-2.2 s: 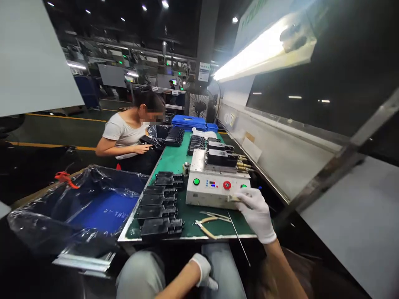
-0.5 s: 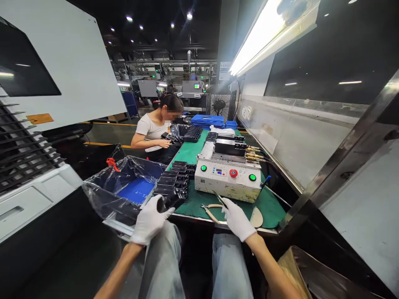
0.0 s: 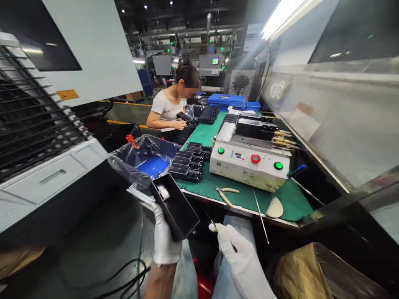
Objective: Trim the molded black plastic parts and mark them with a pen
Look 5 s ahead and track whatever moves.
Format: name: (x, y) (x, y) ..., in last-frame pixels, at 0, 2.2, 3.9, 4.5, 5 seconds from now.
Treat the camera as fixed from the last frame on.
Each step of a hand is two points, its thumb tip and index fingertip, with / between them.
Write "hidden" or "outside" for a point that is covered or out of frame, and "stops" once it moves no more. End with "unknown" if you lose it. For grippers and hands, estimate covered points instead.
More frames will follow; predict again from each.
small trimming knife: (214, 225) (219, 238) (209, 235) (206, 232) (206, 233)
black molded plastic housing: hidden (196, 230) hidden hidden (194, 242)
right hand: (217, 233)/(209, 227) (224, 238)/(231, 249) (213, 238)/(206, 249) (209, 234)/(201, 246) (210, 236)/(200, 241)

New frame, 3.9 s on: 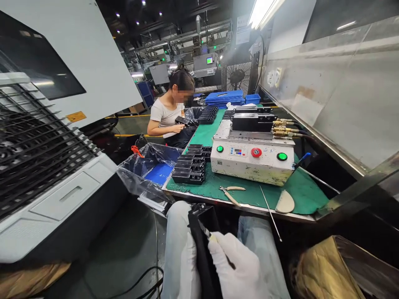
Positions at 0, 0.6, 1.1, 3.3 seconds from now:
small trimming knife: (211, 237) (208, 234) (208, 235) (208, 225)
black molded plastic housing: hidden hidden (200, 245) (204, 256)
right hand: (214, 239)/(210, 251) (210, 235)/(204, 248) (211, 238)/(203, 244) (206, 219)/(222, 234)

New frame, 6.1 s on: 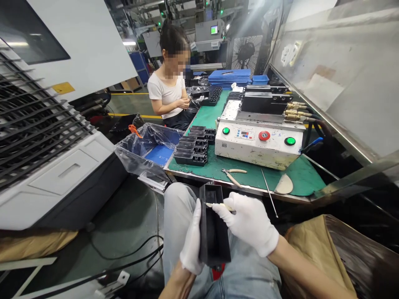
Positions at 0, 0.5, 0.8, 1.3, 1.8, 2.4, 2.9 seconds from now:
small trimming knife: (218, 206) (221, 194) (235, 194) (248, 210) (238, 214) (224, 211) (181, 241)
black molded plastic housing: (214, 224) (215, 230) (205, 206) (207, 169) (204, 169) stops
black molded plastic housing: (190, 159) (190, 159) (190, 159) (190, 159) (191, 156) (133, 185) (141, 210)
left hand: (200, 200)/(212, 197) (205, 204)/(214, 201) (206, 186)/(207, 183) (210, 170)/(208, 158) (185, 162)/(192, 156) (119, 189)/(129, 180) (124, 221)/(135, 202)
right hand: (213, 206)/(230, 216) (219, 191)/(229, 205) (236, 192)/(234, 203) (246, 208)/(241, 217) (240, 213)/(236, 223) (223, 214)/(219, 215) (183, 243)/(179, 239)

